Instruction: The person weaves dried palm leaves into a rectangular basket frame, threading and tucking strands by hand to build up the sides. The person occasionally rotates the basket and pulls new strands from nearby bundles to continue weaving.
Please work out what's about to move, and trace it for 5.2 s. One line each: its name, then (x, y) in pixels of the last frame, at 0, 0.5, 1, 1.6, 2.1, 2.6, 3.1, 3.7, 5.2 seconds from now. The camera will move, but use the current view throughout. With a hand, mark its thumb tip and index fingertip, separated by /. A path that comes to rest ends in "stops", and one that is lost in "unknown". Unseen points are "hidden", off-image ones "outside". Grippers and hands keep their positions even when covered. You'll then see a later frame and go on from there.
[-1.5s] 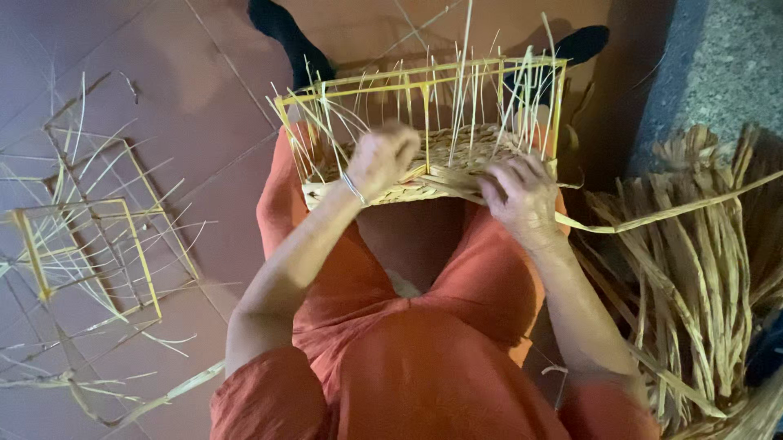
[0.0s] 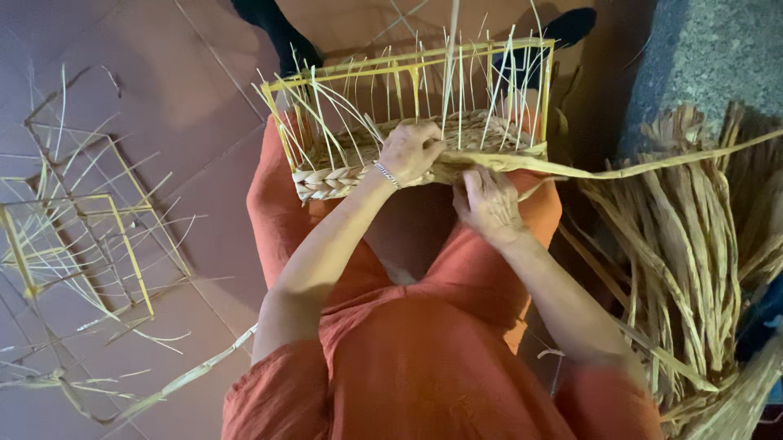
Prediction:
partly woven basket with yellow rectangular frame: (414, 125) (413, 125) (411, 124) (411, 125) (409, 125) (409, 124) (400, 125) (396, 128) (393, 133)
long dried palm leaf strand: (599, 175) (600, 180) (587, 209) (585, 215) (583, 217) (590, 237) (590, 235) (501, 233) (494, 243)
shorter dried palm leaf strand: (520, 183) (545, 158) (514, 178) (541, 193) (544, 200) (537, 183) (535, 180) (518, 177) (511, 183)
left hand: (443, 147)/(438, 148) (434, 180)/(443, 142) (434, 157)/(436, 146) (432, 146)/(429, 141) (443, 146)/(441, 143) (440, 149)/(437, 110) (428, 154)/(432, 147) (428, 156)/(434, 150) (414, 158)/(422, 156)
right hand: (460, 186)/(466, 179) (450, 158)/(448, 149) (462, 156)/(470, 149) (456, 166)/(475, 162) (465, 168)/(486, 165) (613, 225)/(621, 240) (502, 227)/(515, 201) (613, 239)/(624, 218) (601, 252)/(598, 255)

